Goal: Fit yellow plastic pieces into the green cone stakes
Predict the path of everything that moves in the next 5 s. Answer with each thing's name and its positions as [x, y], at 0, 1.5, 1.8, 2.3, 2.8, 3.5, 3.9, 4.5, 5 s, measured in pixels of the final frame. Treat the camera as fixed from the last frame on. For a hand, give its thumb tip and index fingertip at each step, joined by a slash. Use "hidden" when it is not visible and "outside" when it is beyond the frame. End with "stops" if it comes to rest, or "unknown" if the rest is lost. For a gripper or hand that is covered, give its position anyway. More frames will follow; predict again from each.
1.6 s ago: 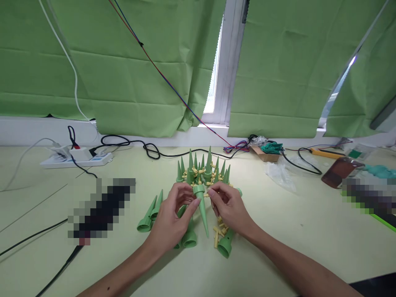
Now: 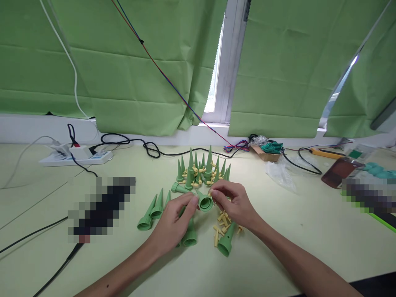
green cone stake: [204, 200] [204, 190] [199, 201] [199, 205] [201, 207] [201, 208] [201, 204] stops
left hand: [198, 196]/[189, 217] [195, 192]/[195, 208] [197, 195]/[194, 216] [197, 196]/[187, 216] [200, 200]/[196, 212] [202, 205]/[196, 214] [199, 200]/[199, 208] [193, 192]/[197, 219] [196, 195]/[186, 218]

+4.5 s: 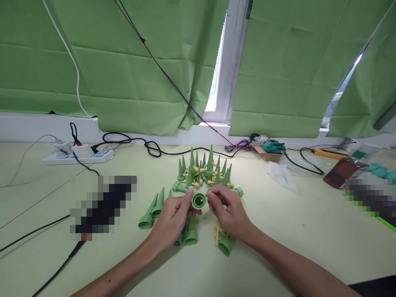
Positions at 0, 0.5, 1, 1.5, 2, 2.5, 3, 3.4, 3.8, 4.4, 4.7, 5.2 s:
green cone stake: [199, 201] [200, 204] [201, 200] [201, 196] [203, 203] [206, 196] [206, 203] [206, 205] [202, 201] [203, 203] [205, 197] [202, 200]
left hand: [194, 191]/[198, 218] [197, 194]/[187, 217] [198, 196]/[193, 211] [202, 202]/[201, 203] [199, 206]/[209, 201] [200, 202]/[201, 197] [202, 199]/[194, 214] [204, 204]/[194, 213] [201, 205]/[202, 205] [196, 206]/[202, 201] [200, 197]/[200, 205] [202, 196]/[199, 211]

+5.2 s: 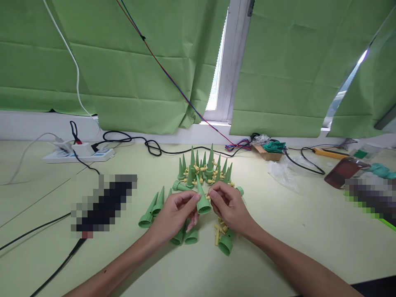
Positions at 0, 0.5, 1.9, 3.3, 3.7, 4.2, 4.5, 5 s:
left hand: [203, 195]/[200, 210] [204, 201]/[198, 211] [199, 196]/[195, 213] [204, 206]/[200, 209] [197, 207]/[208, 201] [194, 203]/[205, 197] [200, 195]/[198, 208] [204, 198]/[198, 211]

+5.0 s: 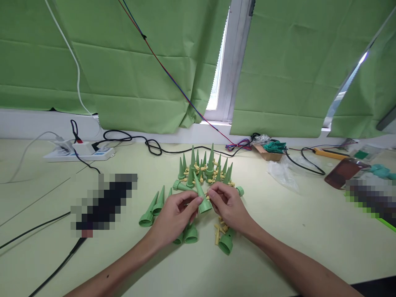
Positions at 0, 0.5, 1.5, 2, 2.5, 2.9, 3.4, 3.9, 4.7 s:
green cone stake: [202, 197] [202, 198] [199, 199] [198, 199] [198, 199] [199, 197] [202, 209] stops
yellow T-shaped plastic valve: [207, 197] [207, 199] [202, 205] [202, 205] [202, 205] [203, 201] [201, 197] hidden hidden
left hand: [204, 197]/[199, 211] [202, 202]/[198, 210] [199, 194]/[192, 212] [199, 194]/[193, 213] [200, 194]/[196, 213] [199, 197]/[196, 209] [203, 208]/[205, 212] [175, 184]/[180, 186] [190, 180]/[189, 174]
right hand: [208, 190]/[211, 201] [206, 191]/[211, 202] [196, 212]/[205, 214] [196, 213]/[209, 215] [196, 214]/[210, 217] [199, 208]/[209, 213] [204, 200]/[207, 204] [204, 198]/[207, 205] [201, 202]/[211, 211]

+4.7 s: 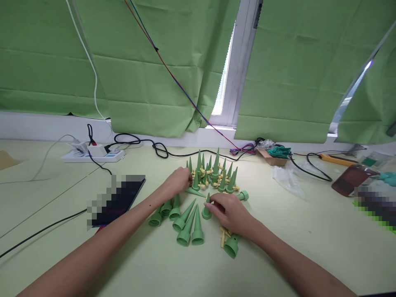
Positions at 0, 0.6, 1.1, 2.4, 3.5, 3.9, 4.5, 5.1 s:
green cone stake: [207, 208] [207, 209] [207, 209] [207, 209] [208, 205] [205, 200] stops
yellow T-shaped plastic valve: hidden [214, 209] [214, 209] [214, 209] [214, 209] [214, 200] stops
small yellow plastic cap: hidden hidden hidden [223, 176] [232, 183] [226, 192] [222, 196] [221, 197]
right hand: [208, 204]/[217, 213] [218, 191]/[216, 202] [229, 181]/[223, 191] [224, 179]/[224, 180] [233, 183]/[231, 187] [227, 190]/[225, 193] [225, 194]/[223, 196] [224, 195]/[222, 198]

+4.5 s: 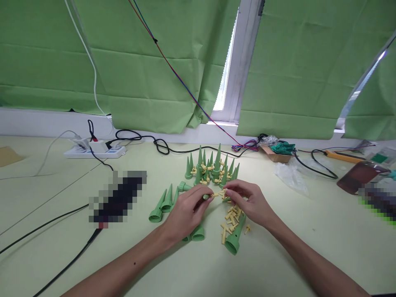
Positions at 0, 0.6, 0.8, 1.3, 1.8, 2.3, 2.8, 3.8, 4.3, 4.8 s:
green cone stake: [205, 197] [205, 196] [205, 197] [207, 200] [208, 202] stops
left hand: [211, 198]/[216, 198] [210, 197]/[215, 196] [211, 198]/[216, 197] [213, 200]/[218, 200] [213, 204]/[219, 201] [207, 204]/[220, 200] [207, 206]/[222, 201] [210, 203]/[219, 200] stops
right hand: [226, 190]/[224, 192] [225, 191]/[223, 194] [224, 193]/[221, 195] [222, 196]/[218, 197] [221, 199]/[218, 198] [221, 198]/[219, 199] [222, 197]/[224, 206] [221, 199]/[217, 200] [220, 199]/[222, 206] [221, 198]/[219, 203]

